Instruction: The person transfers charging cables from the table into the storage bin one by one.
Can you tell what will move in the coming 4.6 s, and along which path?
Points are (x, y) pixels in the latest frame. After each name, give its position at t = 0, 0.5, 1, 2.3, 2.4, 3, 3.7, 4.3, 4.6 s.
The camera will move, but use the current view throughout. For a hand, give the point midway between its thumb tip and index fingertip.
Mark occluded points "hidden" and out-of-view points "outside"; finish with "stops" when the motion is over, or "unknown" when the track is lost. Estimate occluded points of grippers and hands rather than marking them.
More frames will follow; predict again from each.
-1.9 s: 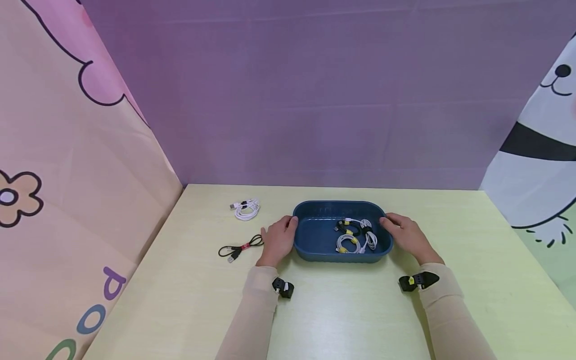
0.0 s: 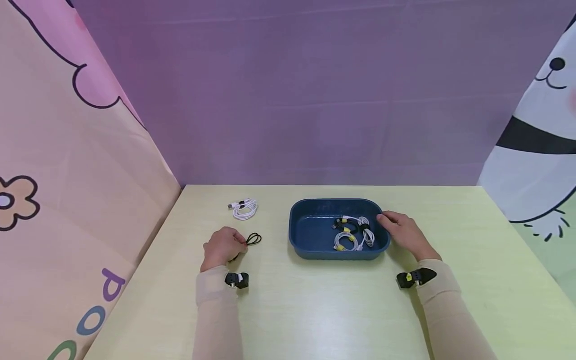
black cable with red tie: (245, 243) (246, 240) (253, 232) (261, 220) (261, 219) (262, 216) stops
left hand: (240, 246) (241, 242) (247, 233) (256, 221) (256, 220) (256, 217) stops

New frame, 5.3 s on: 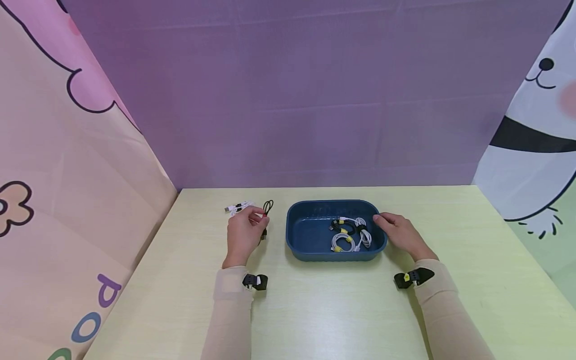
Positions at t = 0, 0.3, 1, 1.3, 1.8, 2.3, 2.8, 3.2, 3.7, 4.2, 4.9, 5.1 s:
black cable with red tie: (265, 218) (266, 218) (270, 218) (271, 219) (272, 219) (273, 219) (276, 220) (280, 221) (282, 222) (284, 223) stops
left hand: (259, 215) (260, 214) (265, 213) (266, 213) (267, 212) (268, 212) (271, 212) (275, 214) (277, 214) stops

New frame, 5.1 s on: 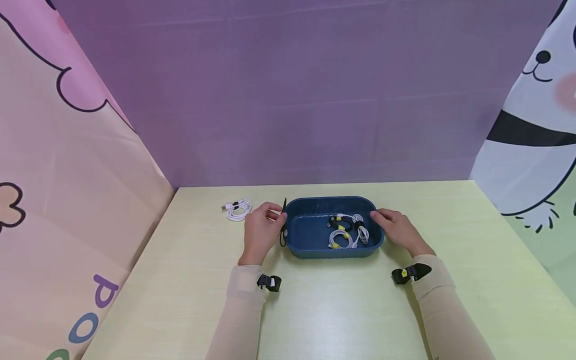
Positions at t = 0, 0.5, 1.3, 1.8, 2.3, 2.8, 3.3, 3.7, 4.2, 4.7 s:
black cable with red tie: (284, 222) (285, 222) (290, 222) (291, 222) (294, 221) (297, 223) (298, 227) (300, 230) (305, 234) (305, 236)
left hand: (277, 211) (277, 211) (281, 210) (282, 210) (285, 210) (288, 212) (288, 214) (291, 216) stops

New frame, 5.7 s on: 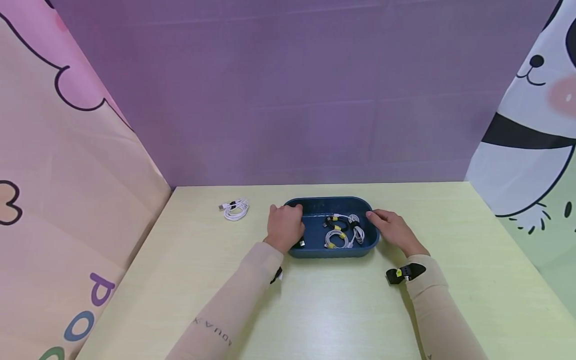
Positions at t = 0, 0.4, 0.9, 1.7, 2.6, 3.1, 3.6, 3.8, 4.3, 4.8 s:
left hand: (292, 216) (293, 220) (293, 223) (294, 211) (241, 199) (239, 214) (233, 216) stops

